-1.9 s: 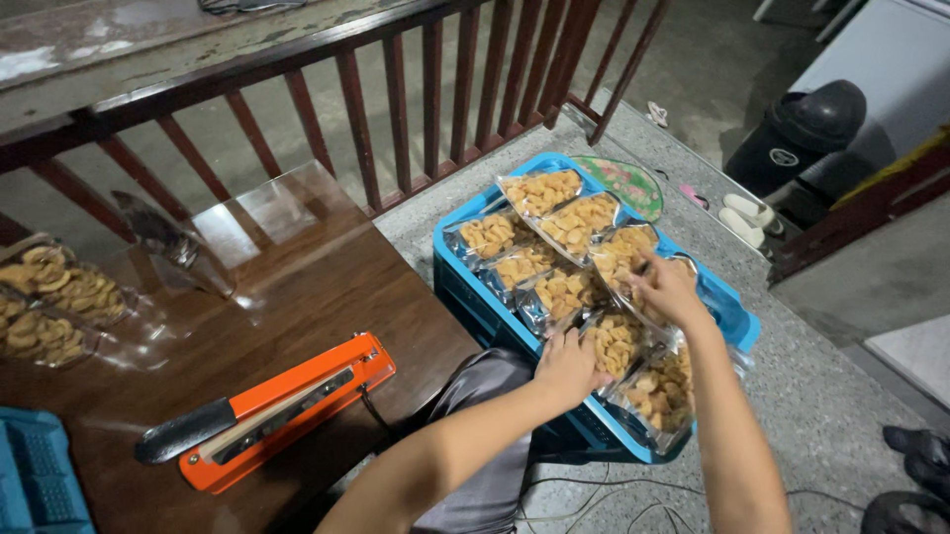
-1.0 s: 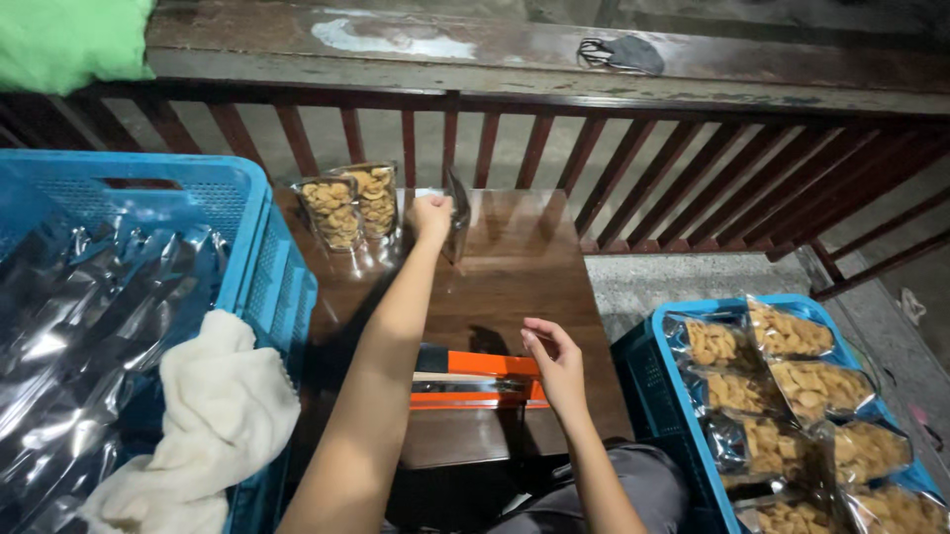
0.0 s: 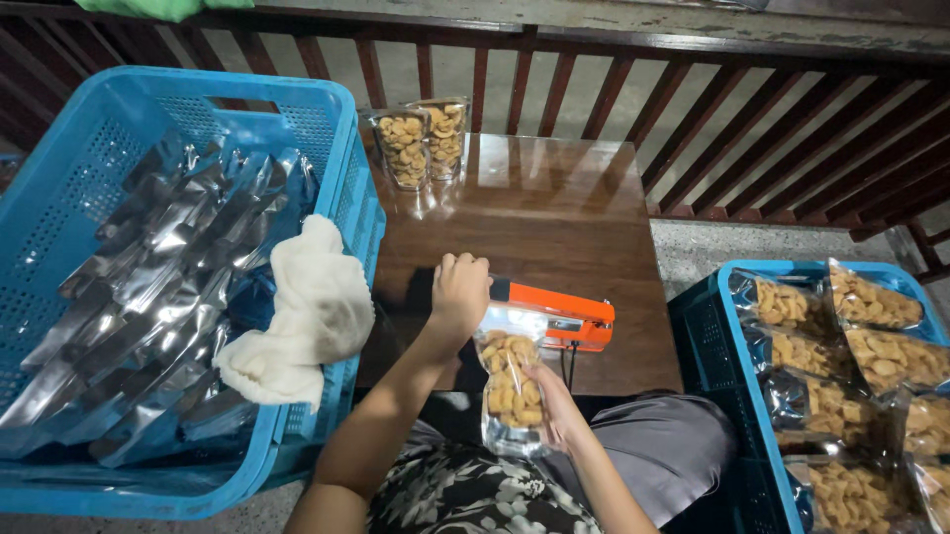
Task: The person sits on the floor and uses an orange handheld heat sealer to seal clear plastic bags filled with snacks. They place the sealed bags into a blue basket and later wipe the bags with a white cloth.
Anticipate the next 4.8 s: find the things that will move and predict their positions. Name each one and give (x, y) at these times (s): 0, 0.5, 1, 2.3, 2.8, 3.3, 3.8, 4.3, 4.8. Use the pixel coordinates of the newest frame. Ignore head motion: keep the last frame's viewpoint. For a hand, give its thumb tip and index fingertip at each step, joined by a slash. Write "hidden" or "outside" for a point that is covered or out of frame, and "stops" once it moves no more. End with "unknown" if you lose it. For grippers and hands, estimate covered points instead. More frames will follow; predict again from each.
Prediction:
clear bag of snacks: (512, 378) (518, 379) (523, 377) (521, 379) (520, 378) (547, 387) (584, 399) (660, 362) outside
left hand: (488, 278)/(485, 273) (467, 288)/(471, 284) (466, 286)/(472, 283) (465, 287)/(475, 281) (466, 287)/(474, 280) (504, 307)/(510, 288) (548, 311)/(553, 311) (640, 355)/(645, 333) (834, 512)/(847, 471)
right hand: (525, 368)/(507, 360) (529, 364)/(516, 353) (536, 362)/(527, 357) (534, 365)/(520, 360) (527, 369)/(527, 361) (564, 389)/(557, 376) (600, 412)/(598, 384) (665, 393)/(635, 377) outside

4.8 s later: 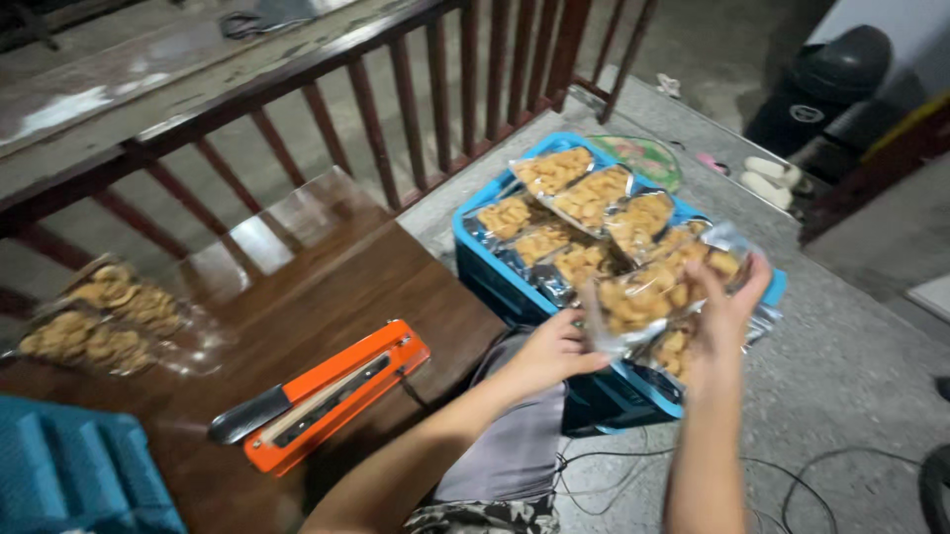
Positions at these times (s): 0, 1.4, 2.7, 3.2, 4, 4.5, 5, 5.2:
clear bag of snacks: (661, 289) (727, 287) stops
left hand: (605, 359)/(600, 319) (394, 366)/(397, 338) (246, 496)/(270, 452) (247, 501)/(271, 456) (223, 440)/(237, 406) (210, 392)/(217, 365) (188, 331)/(199, 305) (181, 301)/(201, 275)
right hand: (692, 265)/(751, 246) (525, 350)/(509, 334) (458, 383)/(435, 373) (435, 392)/(417, 375) (385, 339)/(371, 317) (344, 297)/(330, 281) (295, 273)/(284, 249) (291, 251)/(282, 224)

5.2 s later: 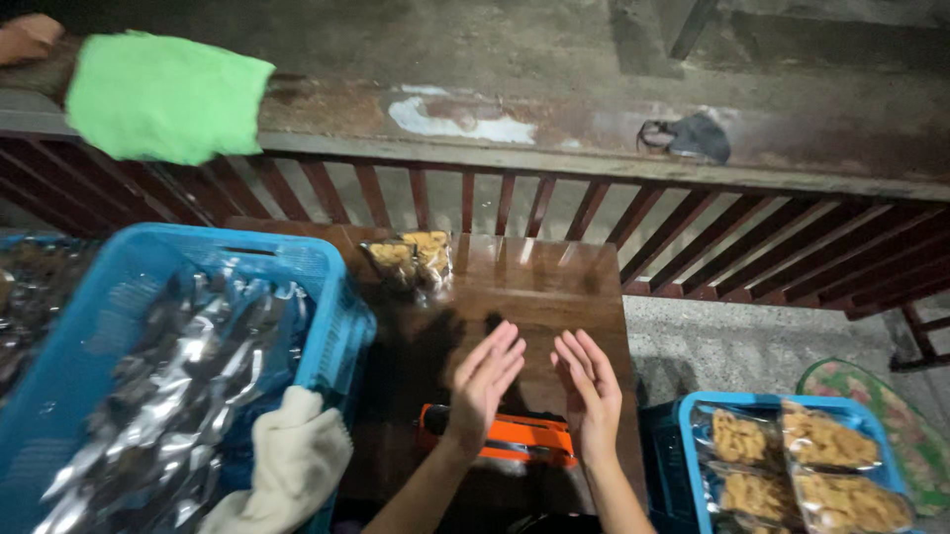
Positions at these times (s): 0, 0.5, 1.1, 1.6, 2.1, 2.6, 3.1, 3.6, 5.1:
left hand: (492, 350)/(505, 327) (484, 419)/(503, 383) (430, 412)/(454, 374) (503, 405)/(524, 372) (671, 455)/(681, 424) outside/(785, 499) outside/(728, 528) outside/(728, 521) (719, 376)/(700, 377)
right hand: (578, 369)/(581, 336) (758, 512)/(769, 463) outside outside outside outside outside outside (918, 395)/(920, 398)

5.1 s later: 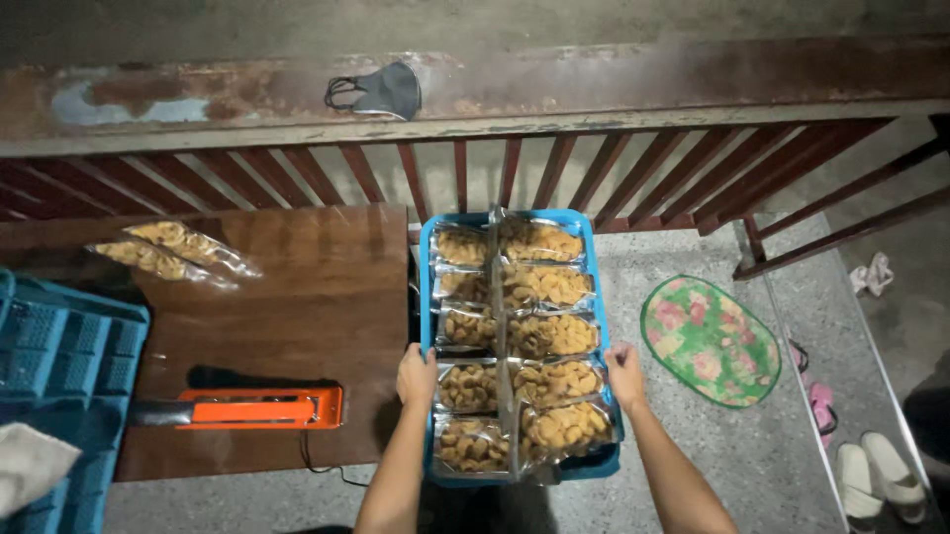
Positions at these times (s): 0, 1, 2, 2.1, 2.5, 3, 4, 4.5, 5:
left hand: (431, 347)/(420, 349) (453, 346)/(444, 345) (691, 338)/(674, 338) (685, 335)/(667, 336) (623, 316)/(615, 319) (606, 321)/(599, 323) (650, 432)/(642, 412) outside/(570, 515) outside
right hand: (602, 342)/(610, 343) (631, 328)/(633, 333) (882, 354)/(880, 356) (859, 347)/(860, 347) (766, 322)/(767, 326) (737, 323)/(740, 331) (891, 362)/(869, 342) (893, 384)/(842, 346) (676, 405)/(658, 365)

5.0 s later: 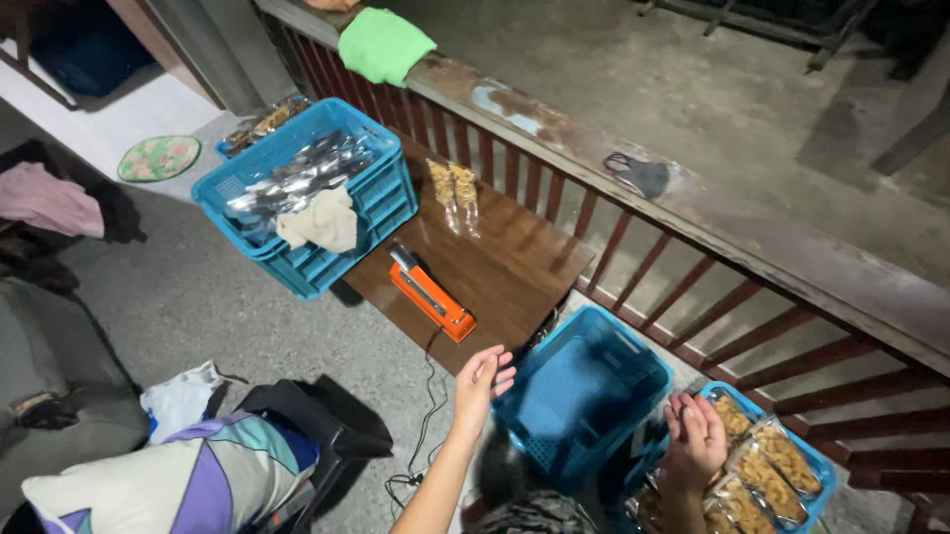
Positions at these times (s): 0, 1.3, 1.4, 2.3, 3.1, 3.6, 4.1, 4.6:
white cloth: (321, 221) (321, 221) (321, 221) (321, 221) (322, 202) (322, 187) (319, 180) (328, 189)
left hand: (492, 355)/(502, 347) (350, 205)/(365, 204) (344, 194)/(358, 194) (286, 151)/(300, 157) (322, 194)/(326, 189) (314, 168)/(318, 165) (315, 167)/(319, 165) (323, 174)/(328, 172)
right hand: (694, 412)/(700, 398) (582, 257)/(593, 253) (563, 257)/(576, 252) (378, 175)/(388, 171) (347, 191)/(355, 187) (328, 193)/(339, 187) (327, 177)/(331, 178) (338, 187)/(344, 186)

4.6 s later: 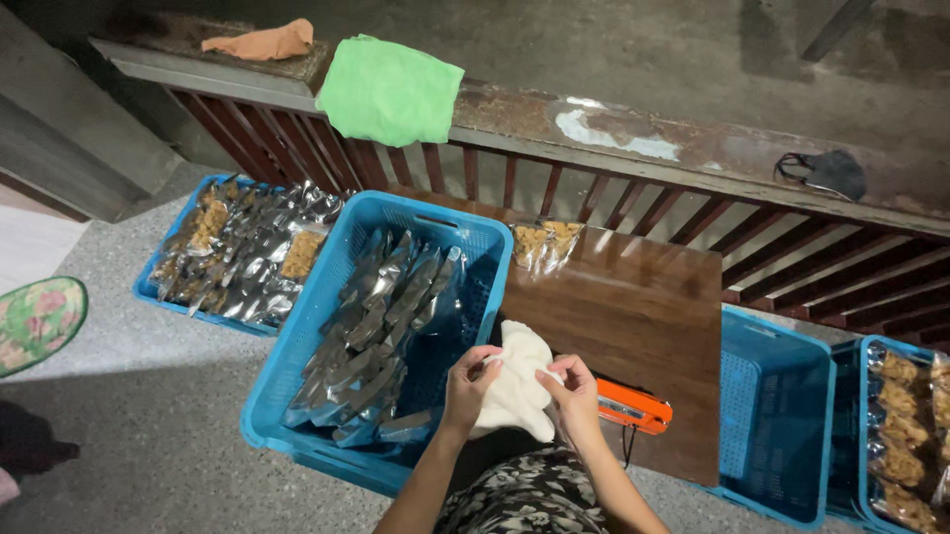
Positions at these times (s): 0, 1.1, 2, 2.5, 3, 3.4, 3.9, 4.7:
white cloth: (515, 383) (562, 446) (560, 424) (555, 440) (566, 427) (551, 451) (547, 470) (576, 489)
clear bag of snacks: (408, 426) (408, 426) (408, 426) (408, 426) (408, 426) (409, 429) (411, 434) (565, 483)
left hand: (500, 364)/(502, 357) (457, 399)/(449, 380) (457, 404)/(455, 376) (456, 406)/(455, 378) (468, 405)/(459, 371) (463, 428)/(451, 403) (418, 417)/(415, 407) (571, 494)/(554, 492)
right hand: (538, 376)/(552, 374) (571, 414)/(575, 403) (577, 413)/(577, 391) (589, 387)/(577, 379) (572, 399)/(567, 385) (567, 424)/(552, 408) (542, 455)/(529, 437) (592, 484)/(605, 446)

